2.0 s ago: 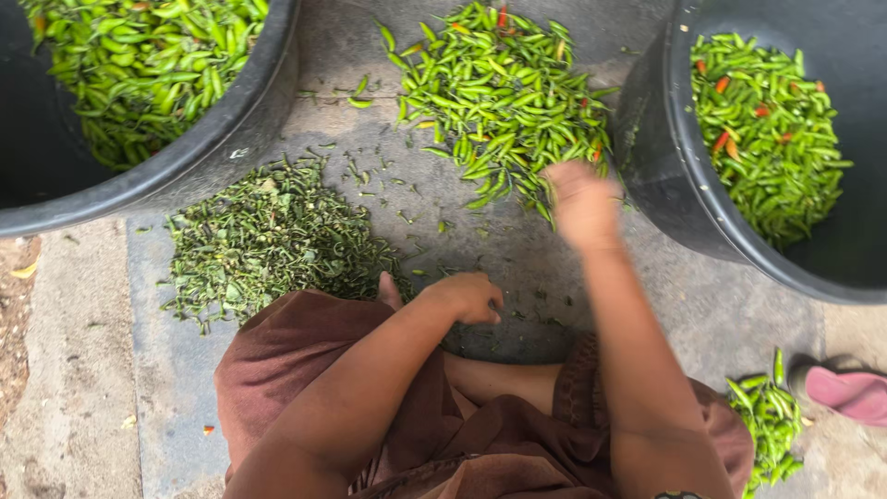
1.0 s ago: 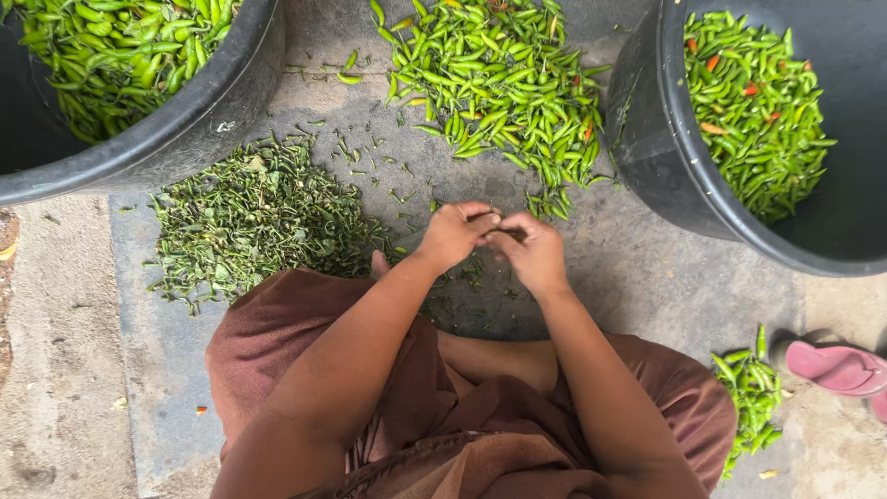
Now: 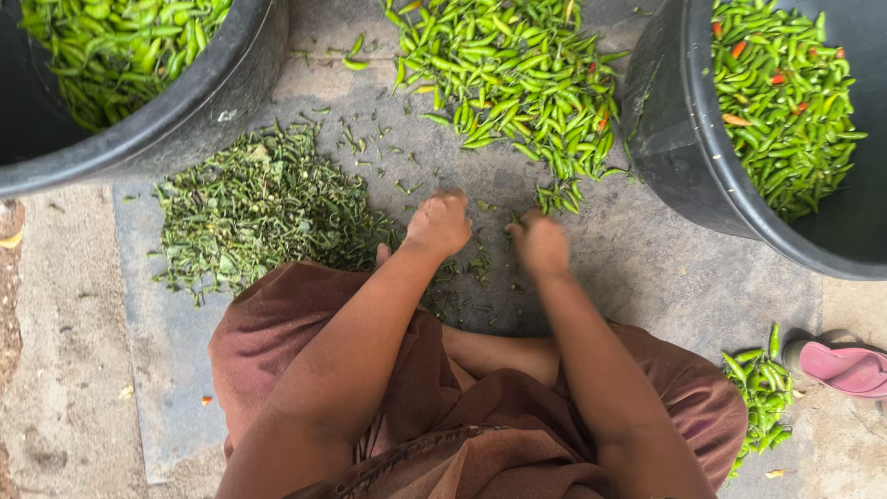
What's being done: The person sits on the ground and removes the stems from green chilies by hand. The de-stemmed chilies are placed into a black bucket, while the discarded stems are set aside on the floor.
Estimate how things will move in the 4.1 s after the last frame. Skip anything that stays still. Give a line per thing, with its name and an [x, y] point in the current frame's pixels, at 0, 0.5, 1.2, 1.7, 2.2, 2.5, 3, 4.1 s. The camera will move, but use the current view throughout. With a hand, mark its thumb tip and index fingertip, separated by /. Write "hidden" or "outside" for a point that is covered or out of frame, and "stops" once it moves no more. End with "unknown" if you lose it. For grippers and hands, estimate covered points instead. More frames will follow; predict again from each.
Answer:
handful of green chilies: [517, 222] [489, 217] [526, 208] [520, 213] [515, 218] [511, 222] hidden hidden
left hand: [463, 221]/[458, 200] [482, 217]/[479, 219] [473, 224]/[462, 207] [471, 190]/[470, 172] [482, 201]/[486, 187] [492, 219]/[503, 212] [473, 204]/[472, 198] [473, 240]/[483, 223]
right hand: [511, 226]/[521, 224] [488, 231]/[492, 220] [520, 214]/[537, 213] [489, 246]/[487, 239] [510, 215]/[520, 206] [513, 233]/[516, 216] [508, 209]/[513, 217] [583, 196]/[586, 190]

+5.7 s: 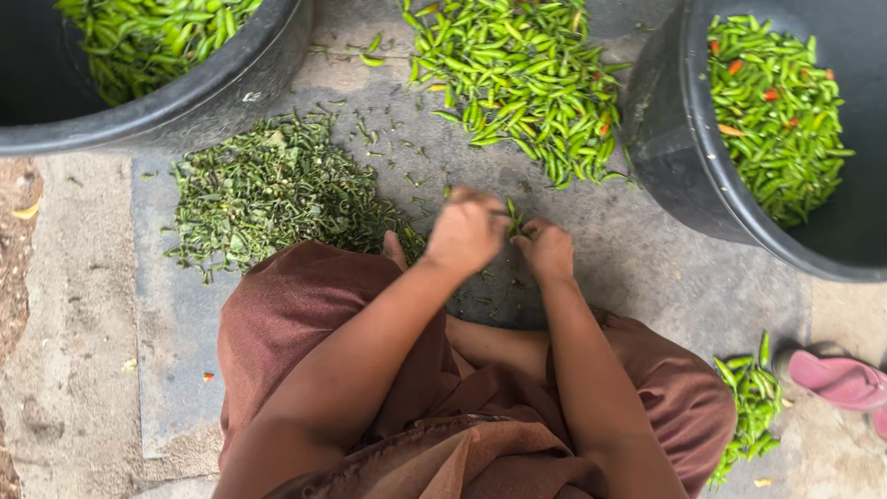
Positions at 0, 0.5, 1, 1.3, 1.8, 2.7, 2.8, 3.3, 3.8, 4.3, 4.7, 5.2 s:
handful of green chilies: [514, 222] [554, 228] [530, 228] [521, 223] [578, 216] [515, 223] [515, 224] [569, 198] [537, 198] [508, 199] [525, 226] [530, 227]
right hand: [517, 236]/[526, 223] [549, 210]/[549, 212] [518, 222]/[523, 212] [497, 232]/[505, 222] [569, 205]/[577, 200] [511, 211]/[516, 209] [510, 212]/[515, 208] [537, 193]/[540, 194] [527, 196]/[539, 210] [499, 193]/[500, 193] [524, 205]/[526, 212] [502, 258]/[509, 245]

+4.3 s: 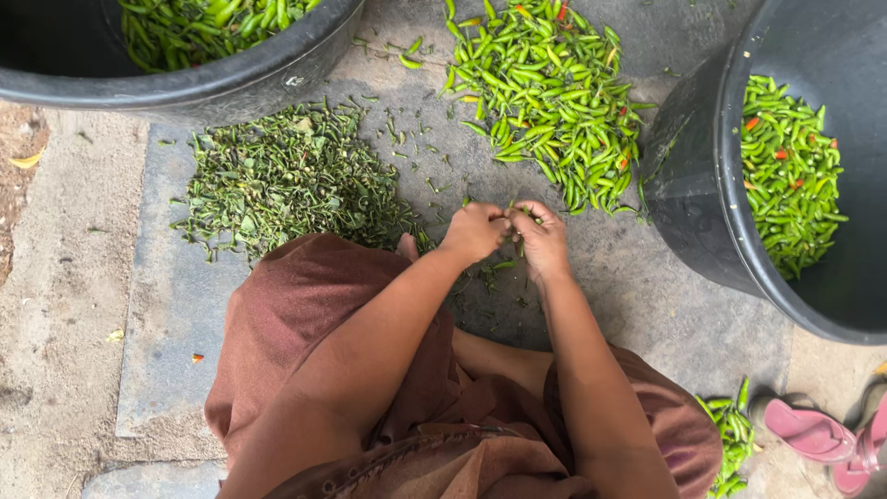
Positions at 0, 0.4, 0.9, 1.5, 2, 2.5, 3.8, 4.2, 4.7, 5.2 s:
handful of green chilies: [518, 219] [533, 248] [536, 249] [539, 251] [519, 263] [790, 234] hidden hidden hidden hidden
few green chilies: hidden hidden hidden hidden hidden hidden [523, 247] [533, 240] [539, 243] [545, 246]
left hand: [507, 224]/[503, 221] [521, 250]/[519, 244] [504, 228]/[501, 221] [499, 233]/[491, 227] [513, 245]/[514, 242] [464, 237]/[458, 226] [496, 212]/[485, 193] [491, 228]/[491, 213] [486, 235]/[480, 217] [489, 240]/[482, 223]
right hand: [511, 212]/[512, 212] [534, 227]/[534, 234] [503, 275]/[511, 263] [523, 253]/[536, 253] [512, 257]/[525, 248] [710, 237]/[761, 230] [545, 252]/[532, 230] [549, 239]/[551, 235] [485, 272]/[500, 259] [560, 240]/[558, 231]

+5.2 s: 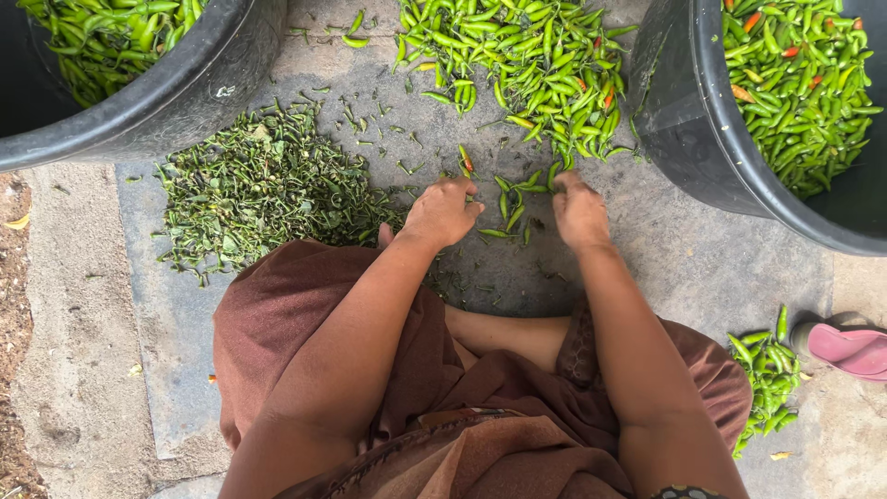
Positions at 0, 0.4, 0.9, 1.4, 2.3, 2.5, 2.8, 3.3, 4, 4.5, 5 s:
few green chilies: [543, 202] [549, 203] [570, 185] [521, 178] [570, 278] hidden hidden hidden hidden hidden hidden
bunch of green chilies: hidden [497, 231] [497, 231] [497, 231] [463, 196] [443, 191] [458, 202] [470, 221] [497, 222] [491, 216] [486, 211]
left hand: [478, 207]/[470, 191] [476, 210]/[468, 193] [481, 213]/[474, 197] [495, 204]/[492, 191] [446, 216]/[460, 222] [433, 218]/[438, 218] [448, 232]/[453, 231] [464, 253]/[473, 255] [460, 221]/[453, 214] [454, 222]/[450, 216] [463, 222]/[455, 228]
right hand: [558, 192]/[555, 184] [537, 210]/[539, 206] [556, 186]/[562, 183] [512, 190]/[513, 186] [577, 261]/[561, 240] [695, 315]/[707, 285] [686, 313]/[703, 314] [489, 229]/[478, 230] [492, 214]/[495, 209] [478, 234]/[481, 227] [475, 206]/[476, 205]

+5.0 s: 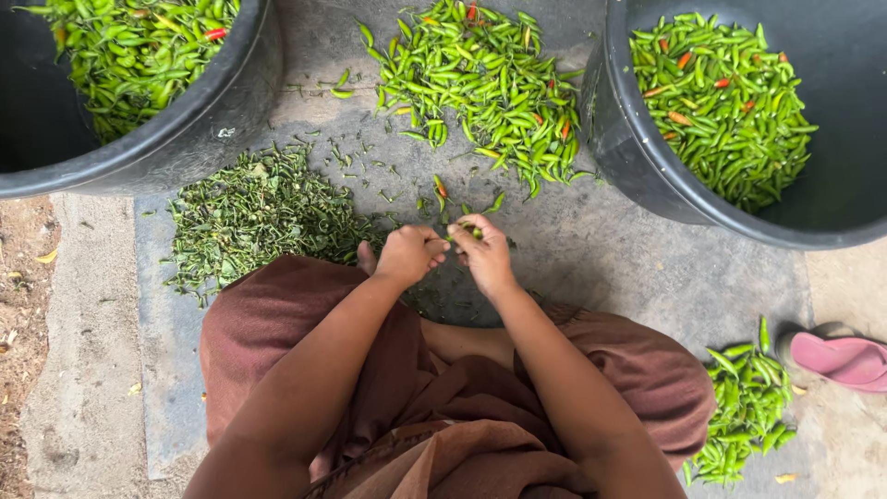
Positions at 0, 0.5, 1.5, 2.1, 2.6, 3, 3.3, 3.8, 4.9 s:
bunch of green chilies: [466, 234] [519, 247] [492, 236] hidden hidden hidden [455, 243] [457, 249] [490, 207]
left hand: [444, 245]/[438, 252] [437, 252]/[420, 240] [456, 247]/[458, 251] [441, 252]/[438, 245] [437, 245]/[437, 231] [451, 246]/[455, 243] [450, 242]/[452, 239] [443, 241]/[448, 239] [427, 194]/[431, 191]
right hand: [452, 229]/[454, 228] [504, 217]/[506, 221] [486, 242]/[487, 236] [450, 232]/[469, 236] [451, 252]/[455, 245] [459, 259]/[467, 243] [459, 255]/[469, 246] [454, 259]/[468, 251] [478, 179]/[478, 187]

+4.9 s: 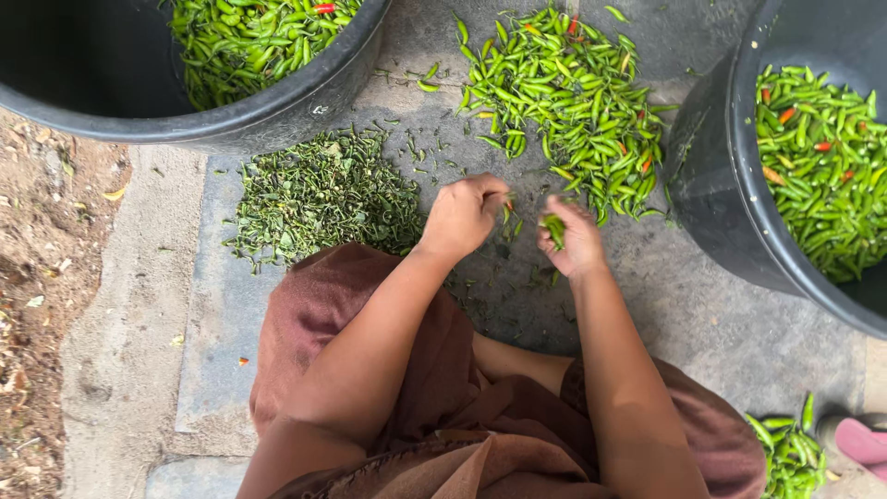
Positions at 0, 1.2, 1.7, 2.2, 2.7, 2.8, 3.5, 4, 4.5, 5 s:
bunch of green chilies: [553, 229] [543, 240] [515, 251] [521, 247] [549, 235] [554, 230] [545, 248] [515, 231] [555, 232] outside
left hand: [497, 205]/[500, 203] [516, 238]/[513, 235] [495, 245]/[483, 233] [506, 242]/[503, 237] [524, 231]/[526, 237] [532, 226]/[534, 233] [515, 214]/[506, 207] [508, 225]/[491, 205] [523, 234]/[527, 236] [482, 242]/[476, 238]
right hand: [548, 199]/[546, 207] [525, 237]/[533, 232] [511, 263]/[524, 251] [515, 252]/[527, 247] [534, 236]/[535, 230] [540, 232]/[541, 227] [528, 254]/[531, 252] [507, 230]/[511, 228] [537, 229]/[544, 222] [828, 194]/outside

